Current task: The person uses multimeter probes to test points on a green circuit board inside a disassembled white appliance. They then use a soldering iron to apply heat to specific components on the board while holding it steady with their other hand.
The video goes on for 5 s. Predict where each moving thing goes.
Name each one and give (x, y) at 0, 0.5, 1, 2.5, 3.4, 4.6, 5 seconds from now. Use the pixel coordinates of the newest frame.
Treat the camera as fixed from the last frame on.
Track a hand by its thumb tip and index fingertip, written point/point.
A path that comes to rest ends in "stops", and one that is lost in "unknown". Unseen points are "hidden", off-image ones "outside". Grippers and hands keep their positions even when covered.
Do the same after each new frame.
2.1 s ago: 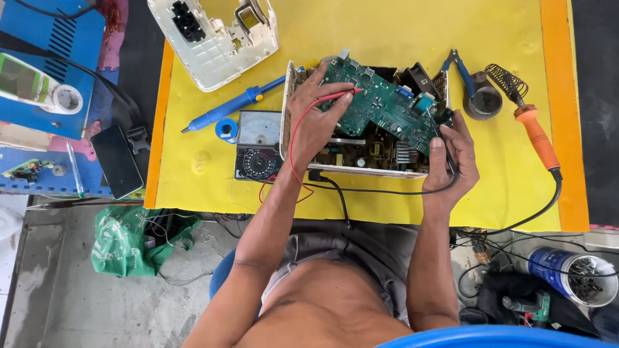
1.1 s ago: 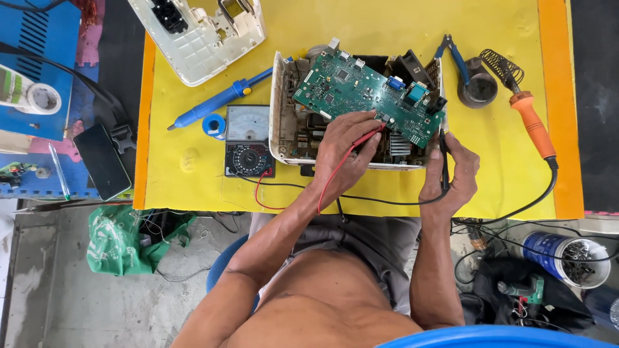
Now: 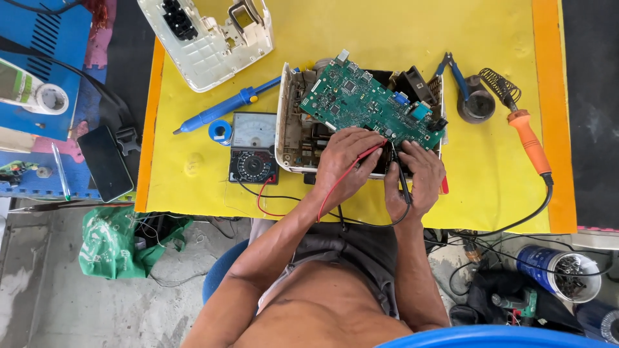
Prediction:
green circuit board: (372, 104) (373, 103) (373, 103) (373, 103) (373, 103) (371, 108) (366, 91)
red multimeter probe: (372, 149) (372, 148) (375, 148) (373, 152) (375, 150) (329, 74) (313, 65)
black multimeter probe: (400, 174) (401, 171) (402, 168) (400, 169) (401, 171) (439, 140) (441, 108)
left hand: (380, 151)/(383, 141) (380, 149)/(384, 140) (384, 149)/(387, 138) (384, 150)/(385, 139) (383, 152)/(386, 140) (343, 75)/(346, 73) (326, 67)/(327, 58)
right hand: (393, 160)/(399, 156) (393, 159)/(399, 152) (394, 157)/(399, 150) (392, 156)/(397, 150) (392, 158)/(398, 150) (429, 125)/(436, 118) (431, 92)/(436, 80)

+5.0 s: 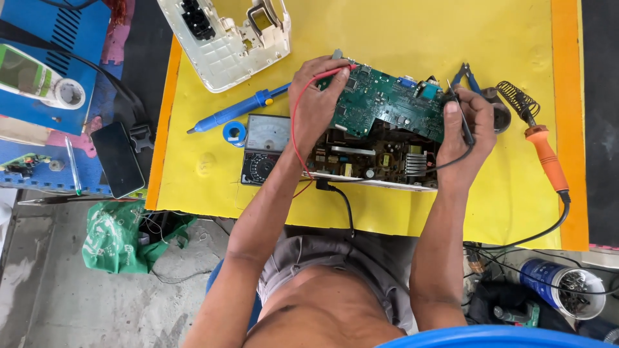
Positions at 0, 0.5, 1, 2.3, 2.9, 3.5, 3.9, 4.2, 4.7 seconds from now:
green circuit board: (385, 100) (384, 100) (378, 95) (389, 102) (391, 105) (391, 107) stops
red multimeter probe: (334, 72) (341, 72) (335, 72) (397, 69) (396, 75) (397, 78) stops
black multimeter probe: (462, 121) (456, 105) (428, 102) (470, 112) (424, 121) stops
left hand: (346, 74)/(348, 65) (351, 75)/(355, 70) (346, 72)/(349, 64) (403, 75)/(408, 74) (403, 80)/(413, 78) (403, 85)/(410, 82) (403, 85)/(410, 82) (404, 85)/(409, 84) (406, 86)/(408, 88)
right hand: (454, 105)/(459, 93) (443, 90)/(448, 82) (409, 94)/(413, 84) (465, 94)/(482, 84) (411, 109)/(422, 103) stops

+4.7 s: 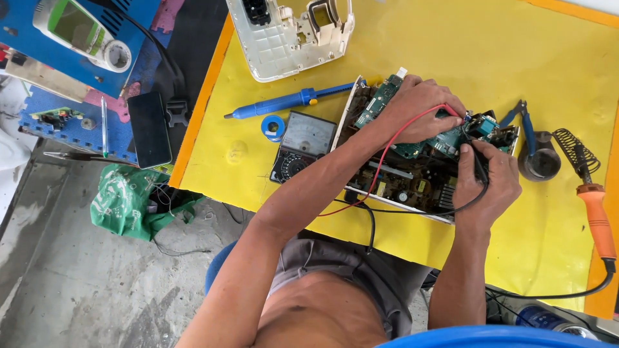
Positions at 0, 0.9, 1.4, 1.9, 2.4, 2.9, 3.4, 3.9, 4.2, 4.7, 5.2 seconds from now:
green circuit board: (437, 141) (442, 138) (442, 138) (411, 128) (406, 127) (447, 138) (441, 140) stops

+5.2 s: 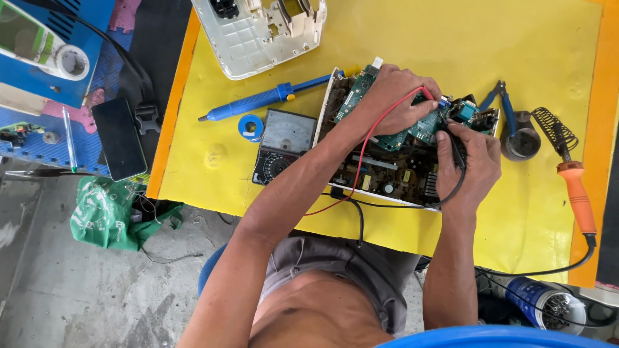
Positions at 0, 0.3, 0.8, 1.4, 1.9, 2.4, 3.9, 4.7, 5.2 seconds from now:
green circuit board: (421, 127) (421, 128) (421, 128) (419, 127) (420, 126) (418, 127) (426, 117) (419, 114) (425, 117)
red multimeter probe: (427, 95) (426, 95) (426, 94) (424, 91) (426, 92) (425, 93) (438, 122) stops
black multimeter probe: (455, 148) (458, 146) (457, 146) (455, 145) (454, 147) (453, 147) (488, 168) (483, 166) (490, 169)
left hand: (435, 103)/(439, 103) (433, 104)/(437, 104) (433, 104)/(438, 105) (431, 102)/(434, 103) (433, 102)/(434, 102) (437, 101)/(435, 104) (445, 130)/(457, 121) stops
right hand: (442, 130)/(452, 126) (446, 130)/(457, 128) (446, 129)/(456, 128) (443, 128)/(454, 125) (442, 129)/(453, 124) (438, 133)/(448, 125) (477, 143)/(482, 151) (476, 146)/(476, 148) (482, 145)/(486, 154)

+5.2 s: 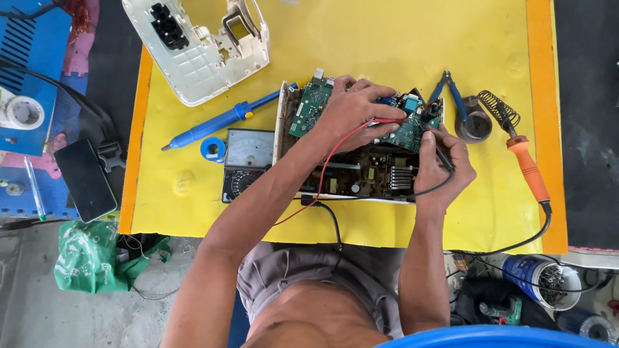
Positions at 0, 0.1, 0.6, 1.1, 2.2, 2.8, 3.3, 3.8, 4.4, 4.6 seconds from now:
black multimeter probe: (441, 155) (440, 155) (438, 155) (439, 155) (438, 151) (439, 153) (439, 153) (440, 152) (459, 163) (458, 163)
left hand: (396, 126)/(405, 118) (396, 126)/(405, 118) (395, 124)/(404, 119) (398, 123)/(405, 116) (403, 124)/(410, 118) (404, 125)/(408, 119) (405, 126)/(411, 119) (405, 125)/(411, 119) (403, 126)/(410, 118) (401, 115)/(407, 108)
right hand: (430, 134)/(435, 141) (428, 134)/(433, 141) (422, 132)/(427, 139) (428, 131)/(432, 139) (424, 128)/(430, 137) (426, 129)/(434, 140) (428, 132)/(432, 139) (429, 130)/(434, 137) (457, 139)/(463, 137) (450, 138)/(449, 135)

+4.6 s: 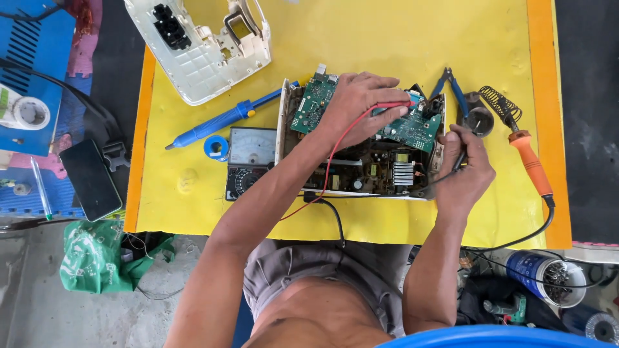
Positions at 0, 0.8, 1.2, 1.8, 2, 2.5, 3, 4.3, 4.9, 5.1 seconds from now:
red multimeter probe: (395, 104) (404, 115) (403, 114) (399, 117) stops
black multimeter probe: (460, 157) (448, 154) (467, 168) (457, 165) (456, 166) (453, 168) (446, 167) (449, 168) stops
left hand: (402, 109)/(409, 103) (412, 125)/(415, 121) (411, 122)/(416, 117) (406, 125)/(412, 121) (405, 127)/(410, 123) (406, 130)/(412, 128) (409, 135)/(413, 132) (403, 130)/(411, 129) stops
right hand: (452, 132)/(451, 129) (436, 137)/(451, 122) (464, 160)/(471, 137) (444, 147)/(442, 140) (443, 147)/(440, 142) (440, 151)/(437, 144) (435, 150)/(433, 141) (435, 150)/(431, 143) (435, 152)/(432, 149) (435, 152)/(430, 148)

